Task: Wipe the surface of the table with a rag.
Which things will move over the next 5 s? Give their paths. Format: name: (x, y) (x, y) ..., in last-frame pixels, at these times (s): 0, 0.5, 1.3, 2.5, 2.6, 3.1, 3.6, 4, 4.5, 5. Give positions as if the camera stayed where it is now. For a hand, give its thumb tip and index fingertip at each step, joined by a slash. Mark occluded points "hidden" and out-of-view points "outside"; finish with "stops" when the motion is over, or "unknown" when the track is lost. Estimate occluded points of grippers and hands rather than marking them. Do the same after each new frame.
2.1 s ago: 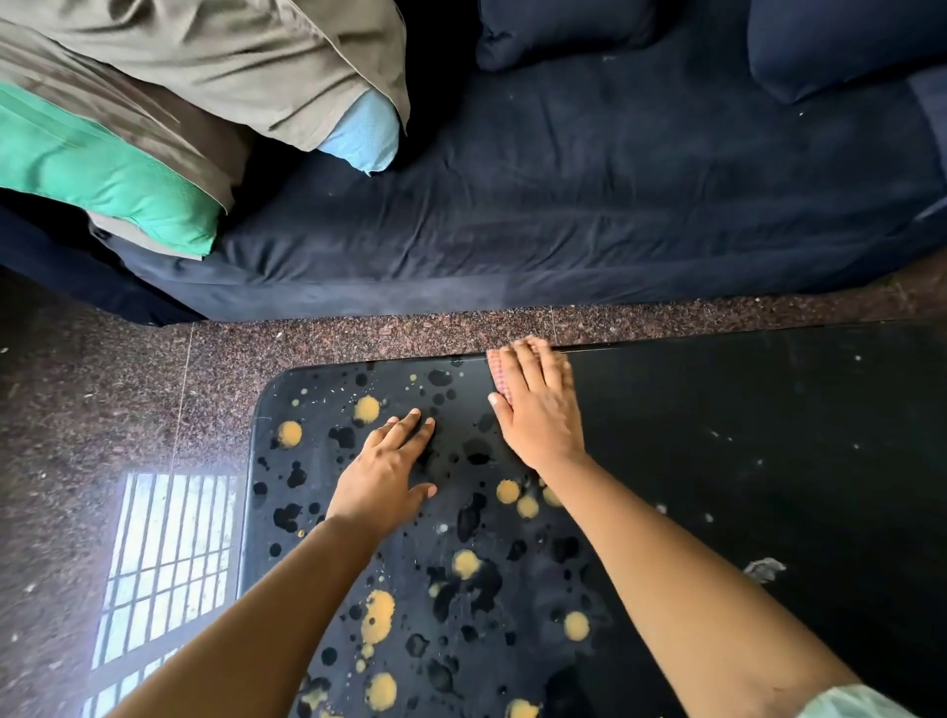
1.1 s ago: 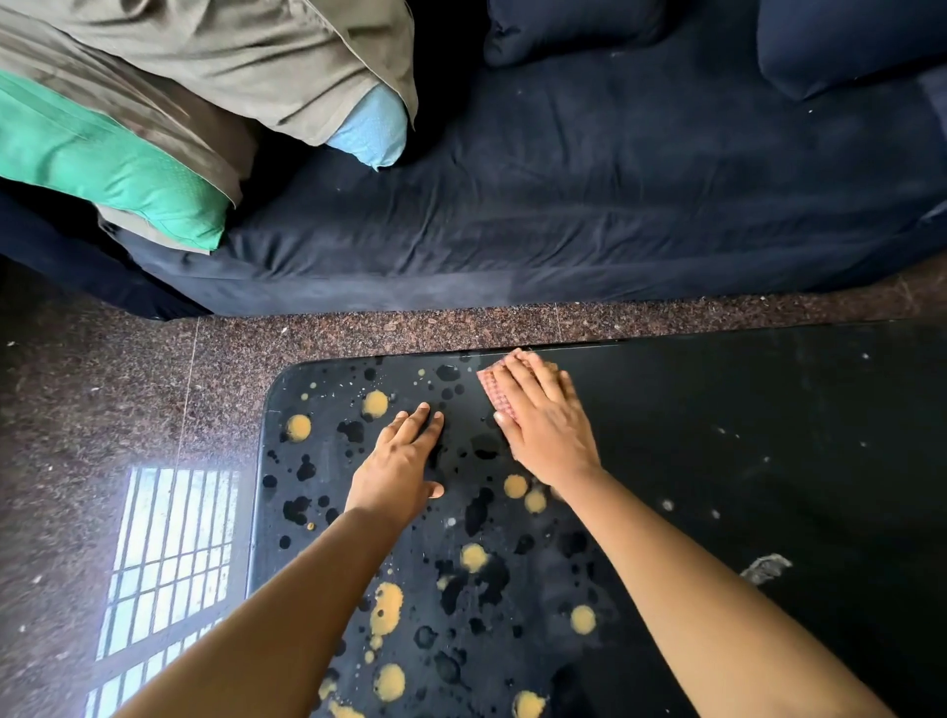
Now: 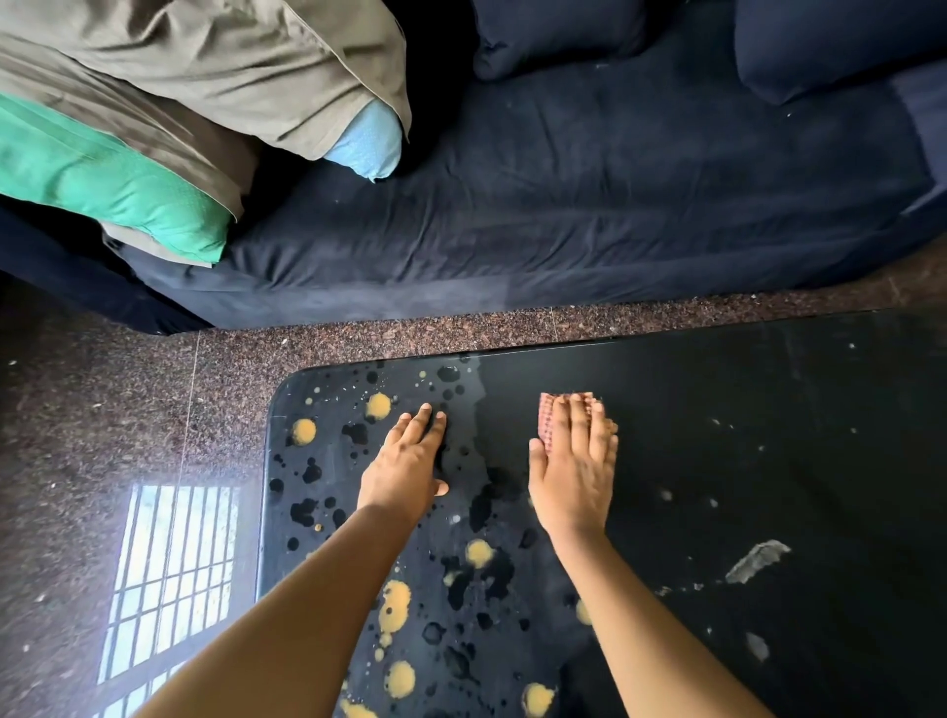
red checkered rag: (568, 422) (538, 437) (585, 453) (561, 492) (585, 489) (538, 532) (529, 556) (523, 570) (527, 590) (572, 561)
left hand: (442, 474)/(437, 400) (440, 474)/(436, 400) (439, 477)/(435, 402) (445, 483)/(441, 420) (455, 522)/(441, 454) (480, 628)/(444, 505) stops
right hand: (540, 442)/(563, 406) (509, 462)/(531, 418) (567, 479)/(586, 440) (551, 532)/(551, 476) (566, 517)/(582, 471) (514, 567)/(528, 512) (523, 598)/(521, 538) (512, 615)/(509, 553) (527, 634)/(520, 570) (561, 603)/(564, 541)

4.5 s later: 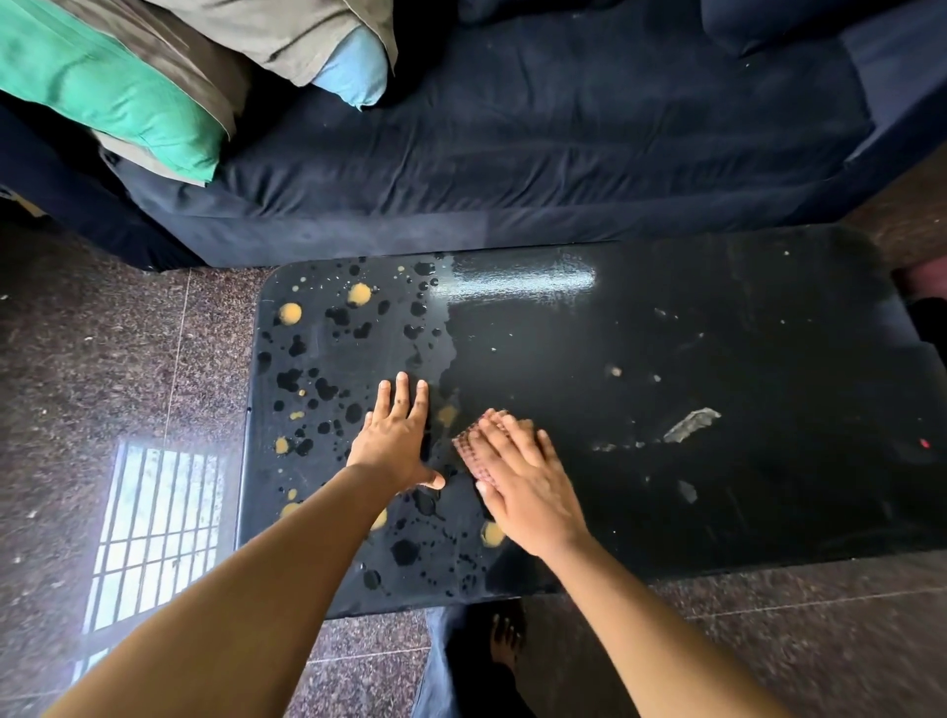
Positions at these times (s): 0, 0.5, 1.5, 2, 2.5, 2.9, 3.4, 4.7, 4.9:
red checkered rag: (488, 444) (529, 422) (520, 477) (476, 513) (471, 536) (479, 535) (489, 431) (535, 626) (662, 529)
right hand: (486, 478)/(483, 430) (517, 454)/(523, 409) (498, 507)/(512, 458) (461, 562)/(464, 500) (458, 594)/(462, 528) (470, 582)/(469, 526) (481, 457)/(483, 420) (548, 594)/(526, 595) (658, 530)/(659, 513)

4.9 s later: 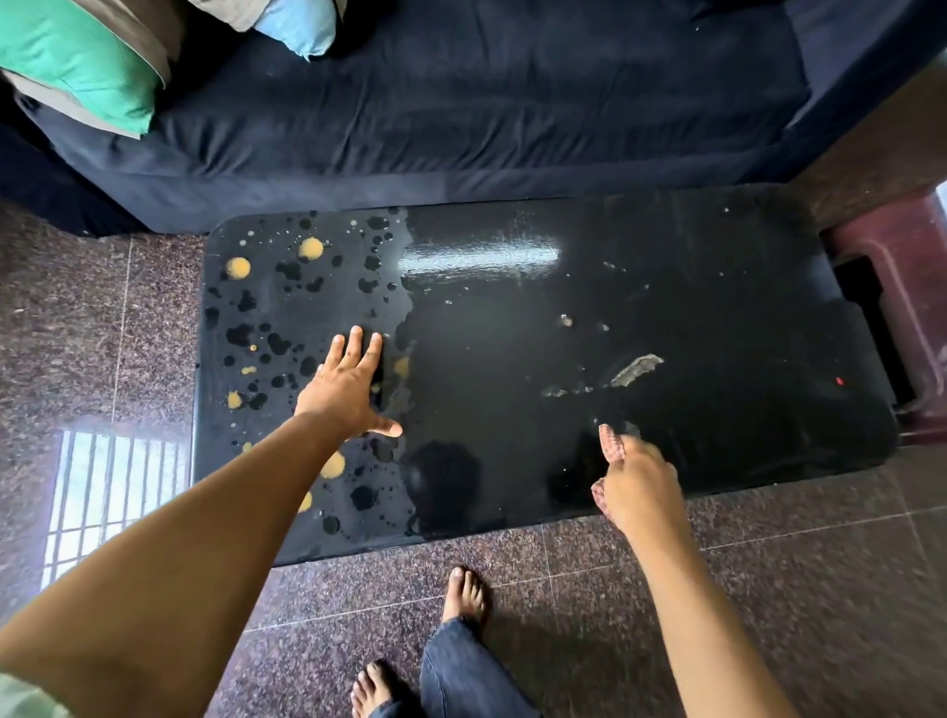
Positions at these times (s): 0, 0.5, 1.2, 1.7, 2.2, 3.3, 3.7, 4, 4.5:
red checkered rag: (611, 465) (429, 580) (423, 260) (355, 225) (369, 222) (355, 216) (363, 217) (384, 222) (383, 237)
left hand: (400, 433)/(372, 327) (405, 434)/(377, 330) (330, 318)/(314, 264) (314, 301)/(267, 203) (313, 305)/(267, 211) (315, 304)/(258, 209) stops
right hand: (607, 465)/(609, 451) (429, 551)/(408, 549) (413, 239)/(404, 224) (348, 241)/(353, 204) (358, 236)/(370, 207) (324, 228)/(344, 193) (331, 227)/(353, 196) (360, 231)/(380, 205) (357, 248)/(382, 231)

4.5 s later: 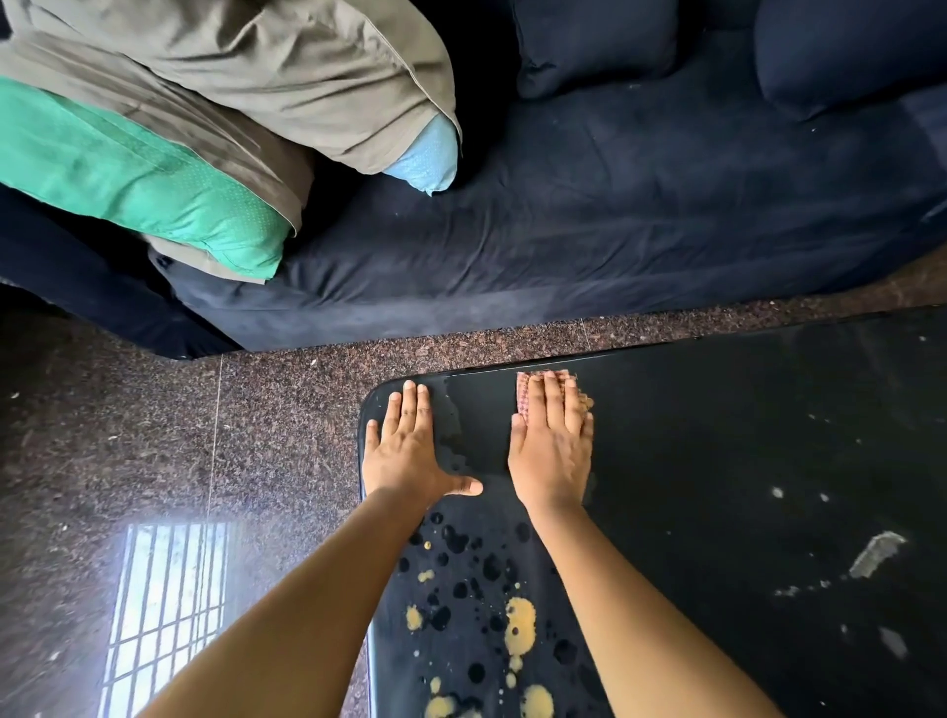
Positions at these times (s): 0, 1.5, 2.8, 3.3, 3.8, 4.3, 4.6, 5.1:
red checkered rag: (546, 400) (498, 495) (544, 558) (523, 595) (519, 631) (565, 631) (524, 678) (539, 705)
left hand: (482, 485)/(414, 378) (475, 513)/(375, 449) (474, 520)/(373, 453) (430, 626)/(371, 567) outside/(380, 644) outside/(379, 692) outside/(382, 686) outside/(382, 686)
right hand: (524, 418)/(538, 387) (483, 533)/(482, 482) (521, 601)/(527, 540) (514, 648)/(505, 581) (519, 688)/(501, 621) (568, 687)/(553, 616) outside/(504, 668) outside/(525, 696)

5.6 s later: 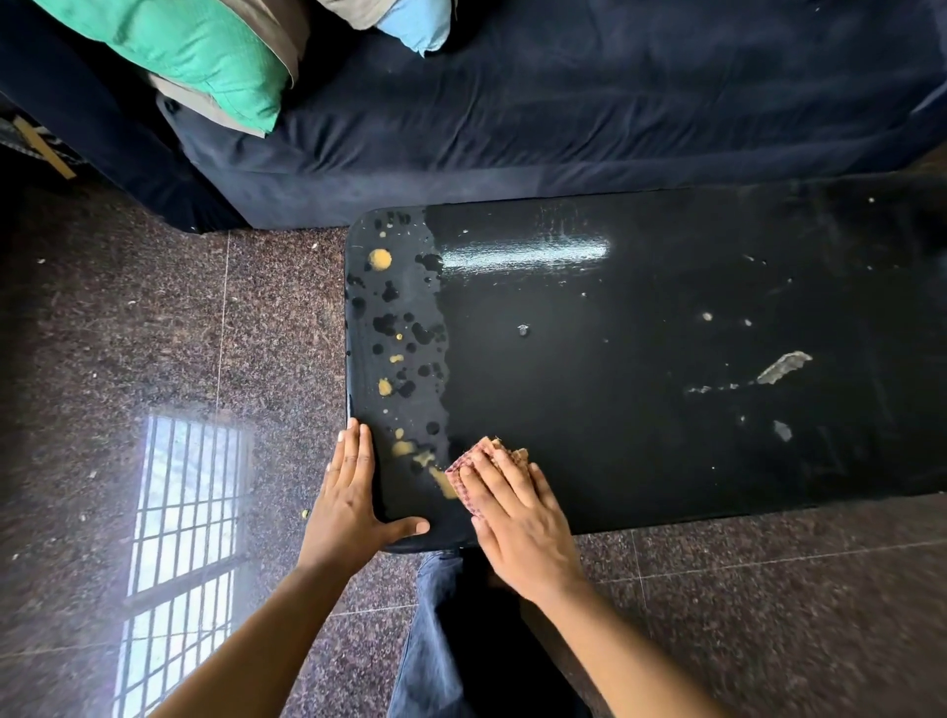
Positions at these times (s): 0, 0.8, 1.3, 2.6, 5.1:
red checkered rag: (482, 472) (540, 473) (499, 479) (407, 429) hidden
left hand: (432, 523)/(360, 422) (375, 476)/(346, 432) (358, 503)/(347, 464) (304, 433)/(337, 426) (269, 515)/(318, 501)
right hand: (481, 515)/(470, 466) (511, 502)/(534, 463) (477, 504)/(498, 467) (395, 463)/(399, 416) unknown

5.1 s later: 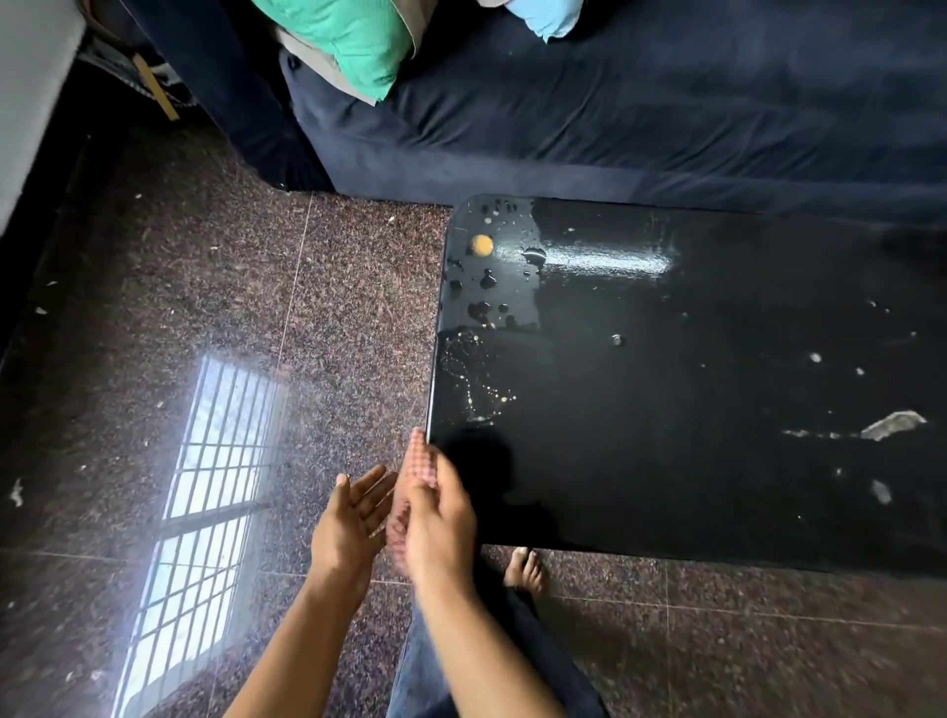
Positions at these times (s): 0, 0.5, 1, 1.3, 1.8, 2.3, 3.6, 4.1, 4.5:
red checkered rag: hidden (450, 408) (457, 351) (454, 307) (506, 205) (533, 299) (531, 226) (613, 163) (479, 240)
left hand: (345, 475)/(389, 470) (386, 420)/(417, 416) (406, 355)/(432, 347) (409, 322)/(430, 322) (415, 292)/(431, 294) (503, 264)/(510, 285) (441, 296)/(435, 277) (433, 317)/(446, 295) (430, 323)/(447, 295)

